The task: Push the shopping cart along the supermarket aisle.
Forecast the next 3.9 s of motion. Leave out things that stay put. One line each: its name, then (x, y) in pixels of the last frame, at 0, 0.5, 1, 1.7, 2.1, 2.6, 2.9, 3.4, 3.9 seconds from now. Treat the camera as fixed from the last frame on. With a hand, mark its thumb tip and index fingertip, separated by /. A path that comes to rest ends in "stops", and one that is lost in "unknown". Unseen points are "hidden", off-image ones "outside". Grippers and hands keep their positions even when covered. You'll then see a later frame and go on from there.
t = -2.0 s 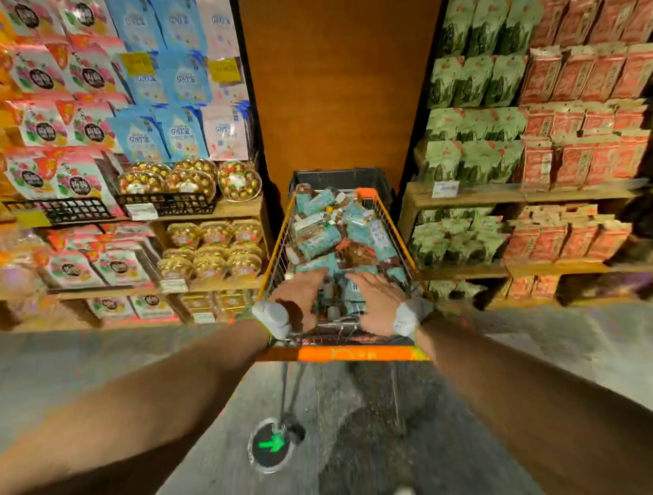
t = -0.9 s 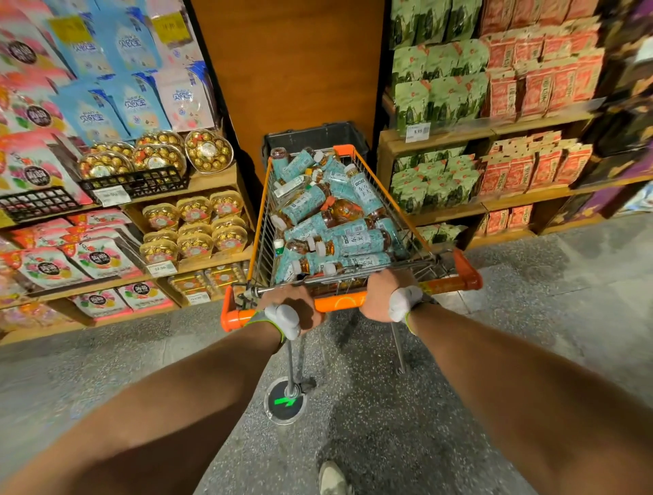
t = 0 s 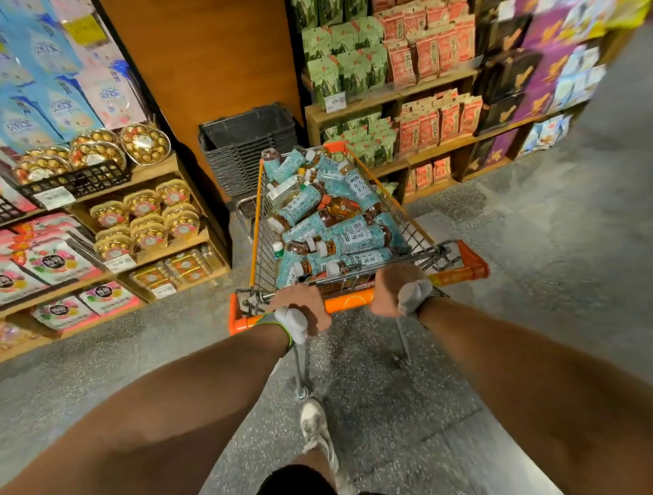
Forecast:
orange-trimmed shopping cart: (335, 230) (410, 238) (484, 225) (588, 194) outside outside outside outside outside
left hand: (320, 315)/(306, 314) (371, 321)/(356, 321) (417, 285)/(403, 273) (486, 214)/(479, 210) (557, 195)/(552, 193) (626, 181)/(623, 176) outside outside outside
right hand: (371, 296)/(390, 293) (425, 314)/(448, 328) (466, 308)/(479, 322) (517, 250)/(522, 259) (579, 227)/(589, 240) (641, 213)/(651, 224) outside outside outside

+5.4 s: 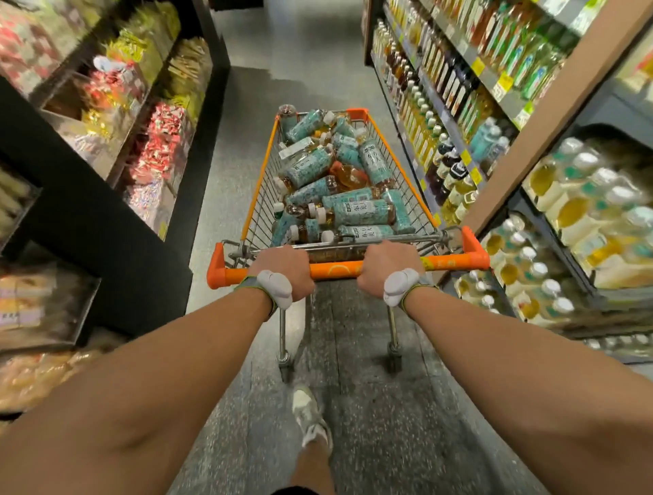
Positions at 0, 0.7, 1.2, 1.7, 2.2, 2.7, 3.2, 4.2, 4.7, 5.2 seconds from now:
orange-trimmed shopping cart: (337, 192) (325, 82) (329, 40) (327, 11) (335, 5) (357, 18) (364, 21) (354, 47) (363, 53) (365, 54)
left hand: (305, 279)/(295, 276) (297, 130)/(290, 128) (306, 76)/(302, 75) (309, 38)/(305, 36) (325, 33)/(321, 33) (384, 36)/(383, 32) (403, 15)/(399, 22) (363, 63)/(359, 69) (384, 76)/(384, 72) (389, 76)/(391, 75)
right hand: (365, 270)/(379, 277) (334, 126)/(344, 127) (339, 70)/(346, 70) (339, 33)/(343, 34) (353, 25)/(358, 25) (404, 28)/(404, 19) (415, 2)/(412, 5) (377, 58)/(380, 65) (401, 57)/(411, 63) (405, 61)/(419, 60)

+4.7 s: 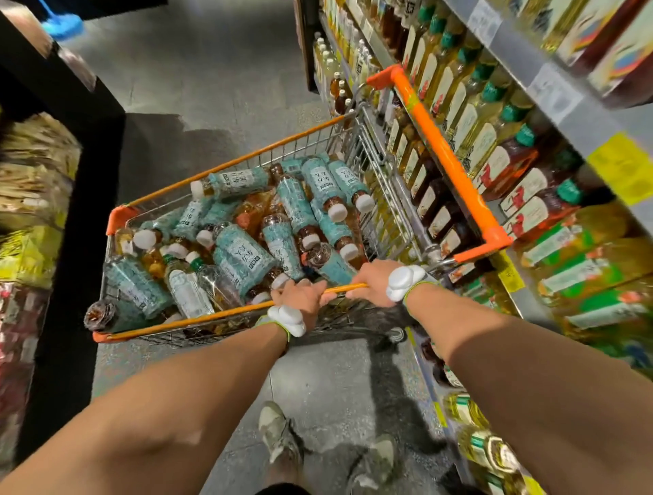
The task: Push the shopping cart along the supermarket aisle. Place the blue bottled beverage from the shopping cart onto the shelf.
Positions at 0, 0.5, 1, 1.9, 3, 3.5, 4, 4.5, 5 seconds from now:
orange-trimmed shopping cart: (270, 243) (275, 240) (280, 233) stops
blue-labeled tea bottle: (332, 263) (332, 263) (332, 263) (294, 257) (352, 195) (556, 389) outside outside outside
blue-labeled tea bottle: (283, 245) (283, 245) (283, 245) (249, 251) (317, 215) (465, 382) outside outside outside
left hand: (318, 301)/(317, 298) (328, 301)/(333, 291) (305, 277)/(298, 266) (244, 270)/(275, 247) (293, 225)/(338, 195) (419, 365)/(469, 339) outside outside outside
right hand: (346, 291)/(369, 299) (356, 287)/(385, 289) (327, 256)/(338, 248) (268, 227)/(291, 211) (343, 178)/(362, 182) (554, 370)/(638, 359) outside outside outside

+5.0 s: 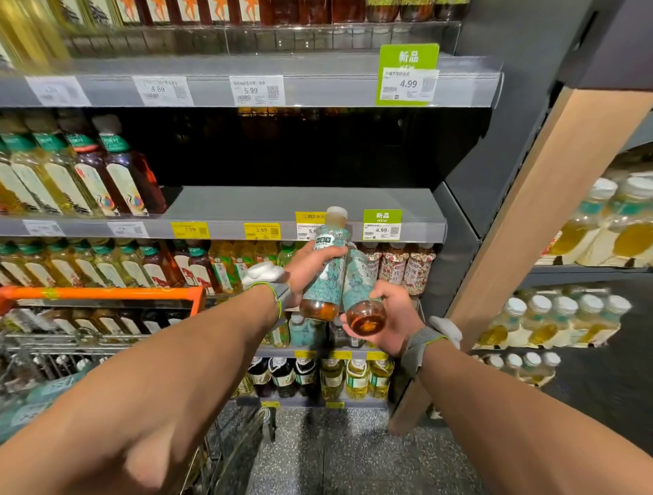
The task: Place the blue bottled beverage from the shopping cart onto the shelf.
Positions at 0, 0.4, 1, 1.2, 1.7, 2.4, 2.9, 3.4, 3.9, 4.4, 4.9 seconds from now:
blue-labeled tea bottle: (361, 288) (364, 278) (370, 233) (381, 196) (391, 173) (400, 166) (428, 162) (440, 161) stops
blue-labeled tea bottle: (326, 265) (328, 261) (335, 225) (344, 183) (352, 162) (368, 167) (395, 165) (407, 165) stops
left hand: (350, 248)/(337, 242) (334, 241)/(345, 249) (351, 216)/(332, 206) (359, 190)/(345, 163) (361, 179)/(350, 144) (379, 170)/(362, 154) (406, 167)/(385, 160) (420, 167)/(397, 157) (389, 168)/(376, 162) (248, 223)/(250, 224) (26, 380)/(32, 381)
right hand: (363, 299)/(353, 296) (349, 289)/(348, 284) (351, 226)/(375, 226) (362, 214)/(385, 191) (380, 195)/(389, 161) (389, 172)/(414, 168) (416, 168)/(438, 170) (430, 172)/(442, 187) (411, 165)/(414, 172) (282, 210)/(289, 211) (70, 348)/(93, 339)

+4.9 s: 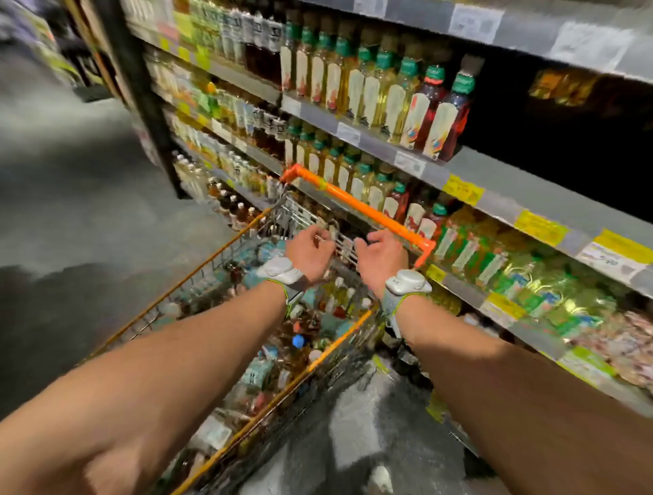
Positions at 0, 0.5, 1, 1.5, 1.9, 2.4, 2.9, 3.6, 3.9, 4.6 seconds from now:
blue-labeled tea bottle: hidden (282, 254) (276, 255) (275, 263) (300, 244) (435, 238) outside outside outside outside
blue-labeled tea bottle: hidden hidden (272, 289) (273, 297) (284, 282) (394, 268) (569, 349) outside outside outside
left hand: (328, 241)/(328, 243) (267, 251)/(269, 247) (260, 292)/(268, 271) (262, 295)/(272, 280) (272, 287)/(281, 266) (374, 275)/(385, 241) (545, 364)/(544, 318) outside outside outside
right hand: (358, 236)/(367, 238) (290, 241)/(298, 242) (278, 263)/(288, 255) (268, 276)/(289, 265) (288, 253)/(312, 254) (411, 250)/(443, 248) (649, 353)/outside outside outside outside

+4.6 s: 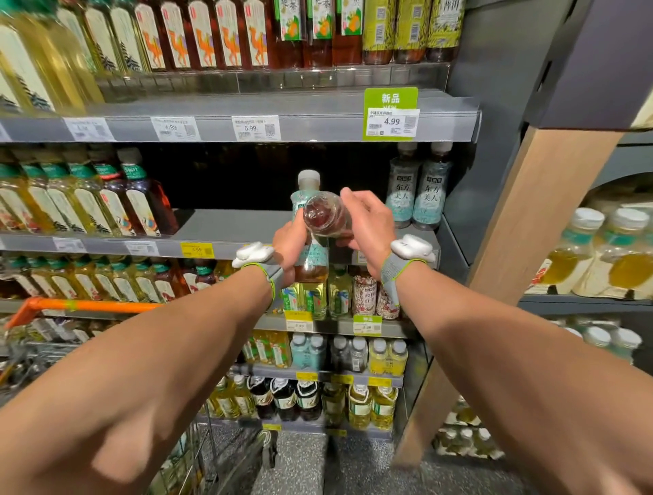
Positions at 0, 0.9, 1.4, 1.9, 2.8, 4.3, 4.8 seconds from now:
blue-labeled tea bottle: (329, 215) (361, 219) (352, 192) (357, 194) (372, 189) (373, 184) (373, 184)
blue-labeled tea bottle: (310, 233) (325, 222) (317, 193) (326, 193) (336, 196) (439, 192) (443, 196)
left hand: (307, 209)/(312, 231) (340, 209)/(321, 221) (332, 199)/(320, 185) (338, 194)/(324, 192) (348, 201)/(338, 197) (433, 205)/(421, 196) (388, 201)/(387, 200)
right hand: (344, 190)/(339, 200) (351, 205)/(362, 212) (336, 192)/(356, 178) (343, 195)/(370, 193) (368, 186)/(378, 202) (445, 208)/(450, 204) (413, 215)/(410, 208)

